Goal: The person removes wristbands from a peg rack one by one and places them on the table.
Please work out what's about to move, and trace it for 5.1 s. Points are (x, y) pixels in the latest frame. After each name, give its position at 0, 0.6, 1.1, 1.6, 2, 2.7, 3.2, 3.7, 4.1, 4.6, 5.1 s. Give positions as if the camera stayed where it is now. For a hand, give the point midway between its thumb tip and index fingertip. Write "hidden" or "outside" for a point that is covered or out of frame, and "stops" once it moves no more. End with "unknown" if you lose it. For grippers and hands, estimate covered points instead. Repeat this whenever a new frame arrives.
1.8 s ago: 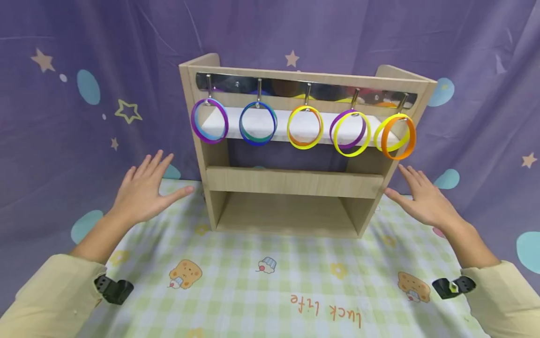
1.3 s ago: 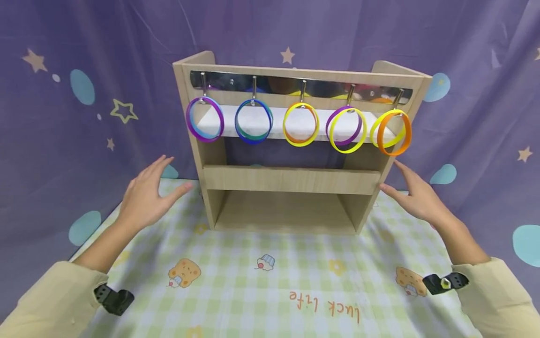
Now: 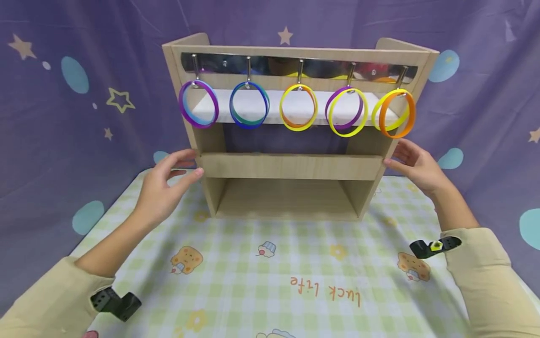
orange wristband: (397, 115) (397, 115) (397, 115) (397, 115) (397, 115) (397, 115) (398, 115) (399, 115) (409, 113) (412, 133) (395, 163)
left hand: (194, 161) (228, 161) (263, 162) (299, 162) (333, 162) (382, 142) (380, 129) (381, 123) (387, 111) (387, 125) (372, 155)

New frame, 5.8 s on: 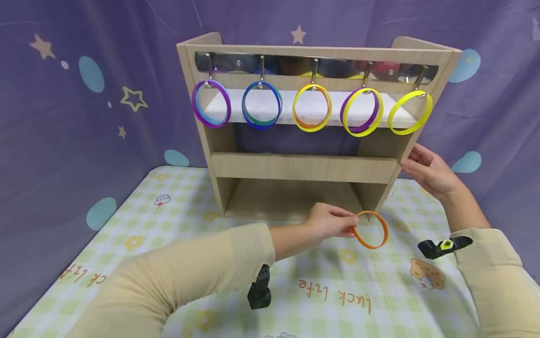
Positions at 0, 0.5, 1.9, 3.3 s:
orange wristband: (370, 230) (367, 236) (371, 244) (368, 247)
left hand: (354, 218) (351, 227) (357, 239) (361, 224)

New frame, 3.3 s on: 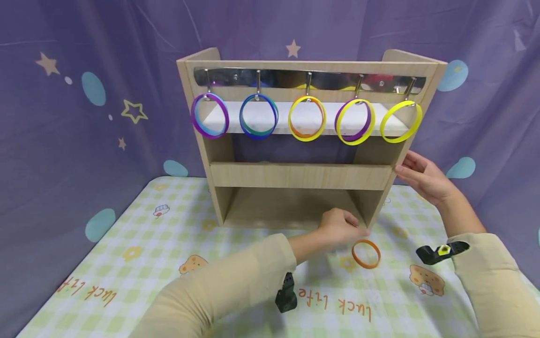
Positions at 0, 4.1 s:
yellow wristband: (402, 122) (404, 163)
left hand: (359, 231) (375, 156)

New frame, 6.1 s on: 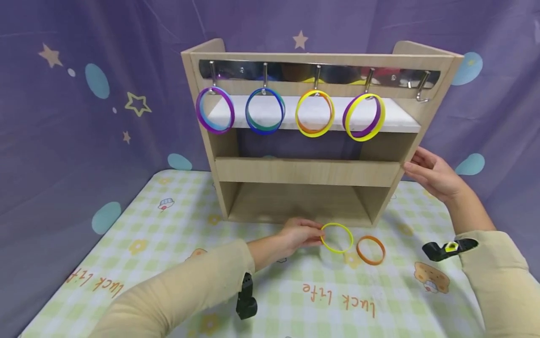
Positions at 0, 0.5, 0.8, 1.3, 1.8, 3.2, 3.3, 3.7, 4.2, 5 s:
yellow wristband: (337, 238) (337, 243) (337, 246) stops
yellow wristband: (365, 117) (365, 117) (365, 117) (365, 117) (365, 117) (365, 116) (365, 116) (373, 113) (377, 120) (358, 178)
left hand: (319, 231) (319, 236) (321, 239) (322, 241) (322, 230) (353, 139) (353, 138) (358, 130) (359, 137) (336, 173)

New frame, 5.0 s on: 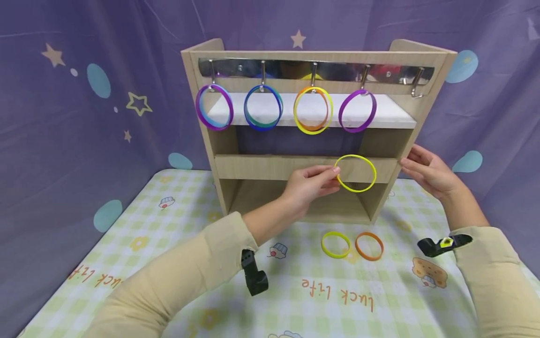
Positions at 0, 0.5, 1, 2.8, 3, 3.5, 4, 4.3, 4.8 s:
yellow wristband: (355, 174) (335, 190) (322, 211) (303, 244) stops
left hand: (334, 168) (316, 183) (304, 201) (288, 235) (288, 235) (288, 233) (304, 213) (318, 194) (335, 158)

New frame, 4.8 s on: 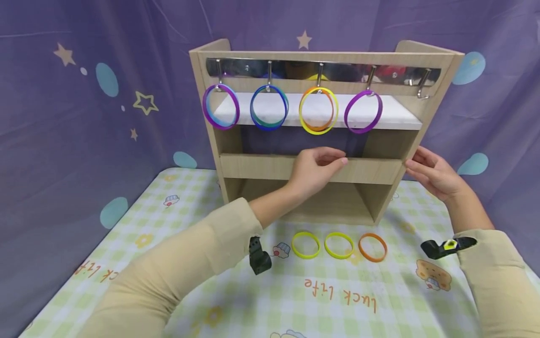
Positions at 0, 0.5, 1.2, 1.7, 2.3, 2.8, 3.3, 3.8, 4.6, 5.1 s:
purple wristband: (364, 112) (364, 112) (369, 112) (378, 111) (381, 111) (388, 112) (380, 151) (365, 174) (338, 204) (320, 208)
left hand: (340, 159) (345, 133) (357, 130) (363, 125) (364, 126) (367, 124) (357, 145) (343, 167) (318, 195) (301, 200)

